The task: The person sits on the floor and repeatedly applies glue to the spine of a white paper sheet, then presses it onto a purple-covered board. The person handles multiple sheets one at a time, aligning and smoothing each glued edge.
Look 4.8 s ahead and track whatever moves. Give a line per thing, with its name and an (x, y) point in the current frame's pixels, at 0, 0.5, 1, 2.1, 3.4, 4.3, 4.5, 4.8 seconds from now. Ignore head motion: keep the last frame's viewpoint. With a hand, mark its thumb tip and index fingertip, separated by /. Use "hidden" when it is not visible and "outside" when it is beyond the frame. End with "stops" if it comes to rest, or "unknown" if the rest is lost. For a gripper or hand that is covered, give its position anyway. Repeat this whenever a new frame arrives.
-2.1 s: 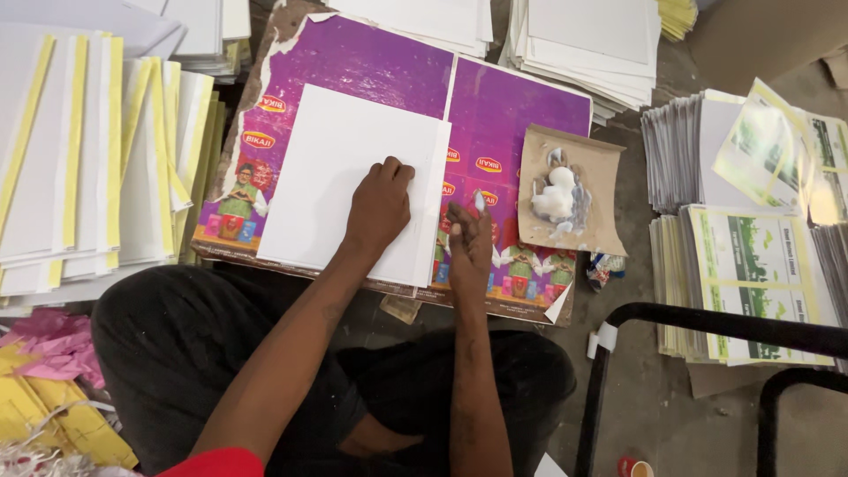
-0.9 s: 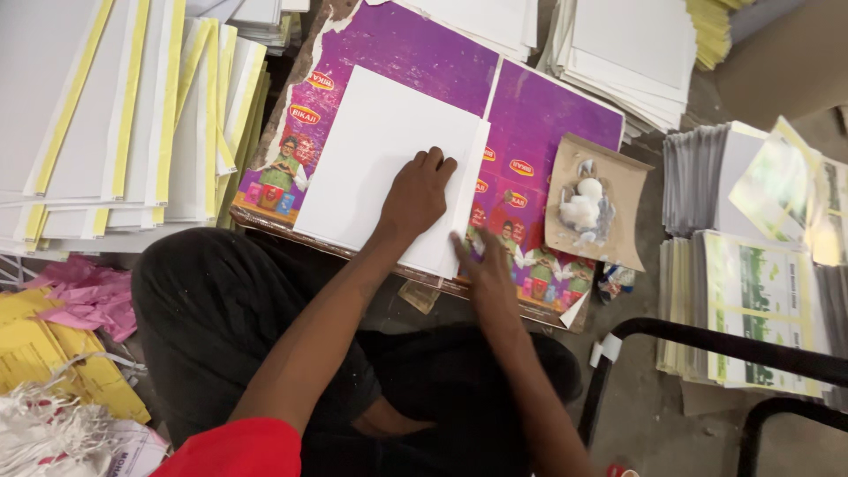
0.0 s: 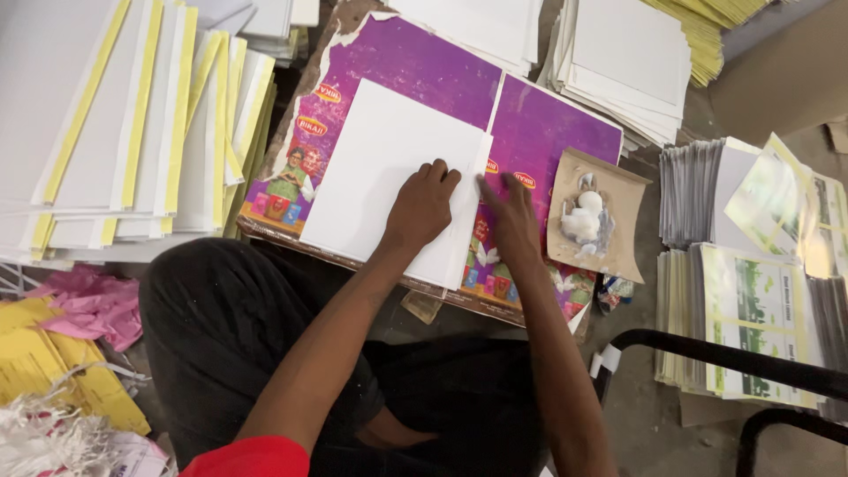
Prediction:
left hand: (441, 197)/(452, 179) (441, 195)/(449, 182) (446, 195)/(452, 189) (483, 213)/(453, 206) (461, 206)/(455, 187) (453, 203)/(451, 187) (444, 195)/(454, 178) (445, 203)/(454, 184)
right hand: (499, 209)/(482, 176) (495, 321)/(490, 276) (486, 231)/(504, 189) (473, 242)/(507, 201) (490, 132)/(522, 93) (453, 280)/(490, 237) (471, 237)/(491, 197) (490, 141)/(508, 102)

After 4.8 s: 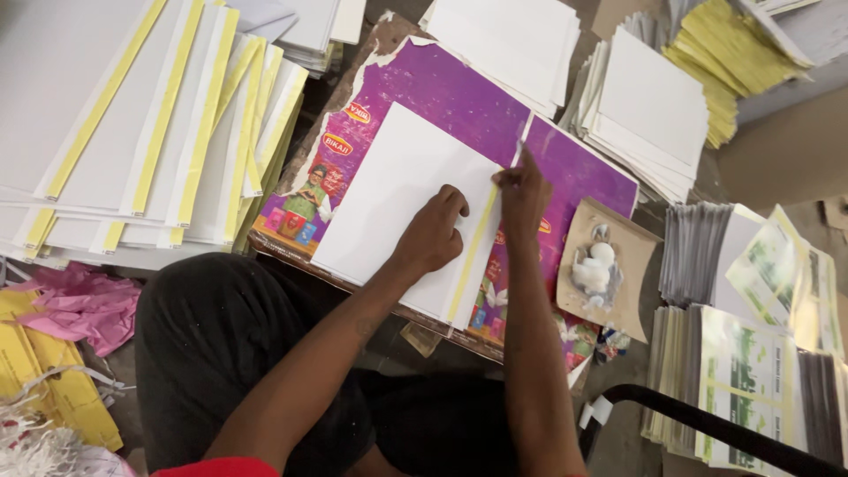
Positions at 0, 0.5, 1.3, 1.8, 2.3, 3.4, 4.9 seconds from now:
white paper sheet with yellow strip: (409, 212) (415, 211) (390, 164) (112, 84) (135, 125) stops
left hand: (448, 232)/(459, 215) (448, 226)/(462, 216) (284, 123)/(274, 105) outside (118, 131)/(86, 82) (343, 260)/(347, 195) (462, 214)/(470, 198)
right hand: (499, 175)/(521, 139) (514, 191)/(548, 160) (463, 278)/(578, 253) (472, 336)/(544, 316) (466, 334)/(531, 306) (472, 323)/(523, 295) (528, 189)/(514, 158)

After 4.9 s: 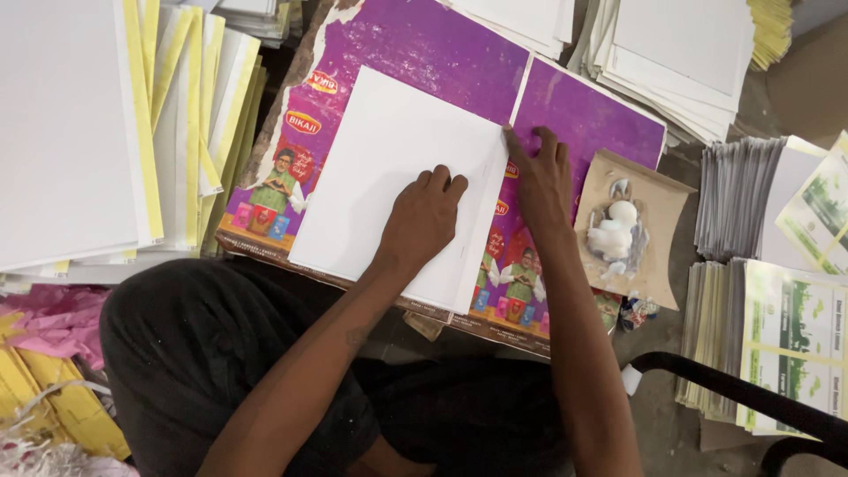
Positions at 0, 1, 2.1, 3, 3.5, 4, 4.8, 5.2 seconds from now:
left hand: (450, 204)/(458, 185) (447, 203)/(454, 187) (465, 207)/(462, 198) (474, 219)/(460, 219) (473, 215)/(462, 195) (470, 217)/(467, 204) (469, 218)/(464, 206) (456, 205)/(463, 196)
right hand: (528, 165)/(509, 131) (500, 324)/(493, 275) (490, 267)/(509, 226) (483, 258)/(527, 227) (489, 189)/(533, 154) (505, 128)/(533, 91) (462, 307)/(473, 269) (477, 267)/(513, 246)

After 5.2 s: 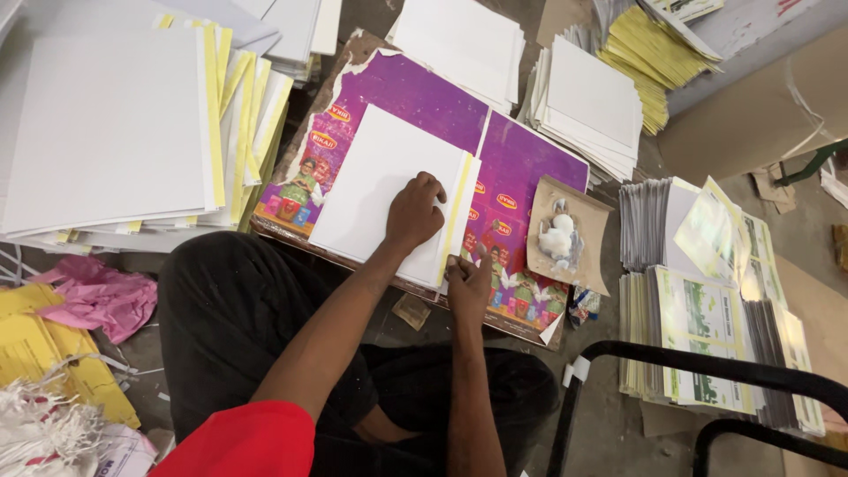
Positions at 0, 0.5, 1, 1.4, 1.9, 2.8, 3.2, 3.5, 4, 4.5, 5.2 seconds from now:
white paper sheet with yellow strip: (391, 196) (397, 196) (418, 189) (279, 100) (17, 61) (56, 104) (71, 121) stops
left hand: (432, 209)/(438, 202) (427, 193)/(436, 187) (394, 155)/(374, 124) (204, 103)/(193, 100) (129, 128)/(92, 85) (391, 187)/(404, 166) (391, 189)/(405, 173) (401, 195)/(413, 182) (441, 202)/(446, 196) (440, 210)/(447, 196) (437, 211)/(443, 203)
right hand: (451, 258)/(478, 243) (448, 259)/(490, 236) (466, 269)/(515, 241) (470, 290)/(515, 260) (517, 299)/(555, 283) (585, 274)/(582, 247) (578, 269)/(574, 255) (587, 278)/(587, 255) (514, 220)/(503, 191) (502, 172)/(484, 153) (479, 279)/(456, 245)

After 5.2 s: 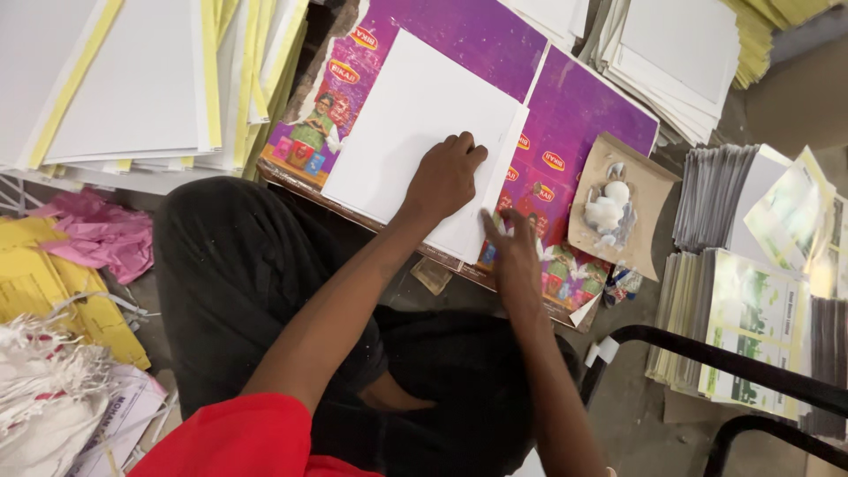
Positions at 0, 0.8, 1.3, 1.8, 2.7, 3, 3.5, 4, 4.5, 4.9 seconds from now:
left hand: (467, 169)/(475, 160) (467, 170)/(476, 163) (470, 171)/(480, 165) (482, 171)/(482, 168) (473, 173)/(484, 170) (472, 172)/(484, 171) (472, 172)/(483, 172) (490, 175)/(483, 173) (490, 183)/(476, 179) (486, 184)/(473, 173)
right hand: (506, 251)/(484, 212) (517, 237)/(497, 200) (508, 238)/(530, 194) (506, 220)/(529, 190) (509, 221)/(524, 198) (506, 221)/(527, 200) (512, 220)/(528, 197) (501, 216)/(528, 189) (486, 216)/(516, 194) (496, 185)/(535, 164)

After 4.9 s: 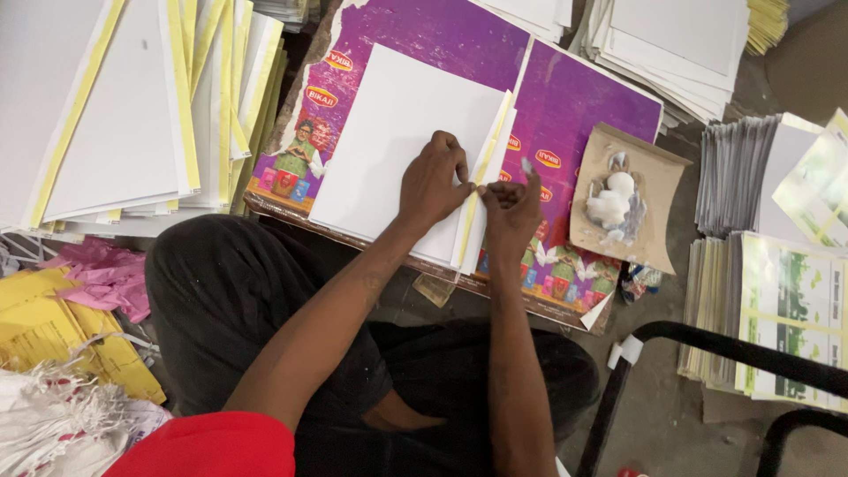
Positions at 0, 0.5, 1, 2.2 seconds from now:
left hand: (472, 190)/(457, 180) (465, 187)/(463, 172) (464, 192)/(461, 180) (449, 166)/(461, 159)
right hand: (482, 190)/(521, 165) (503, 103)/(536, 78) (484, 178)/(506, 134) (465, 241)/(516, 218)

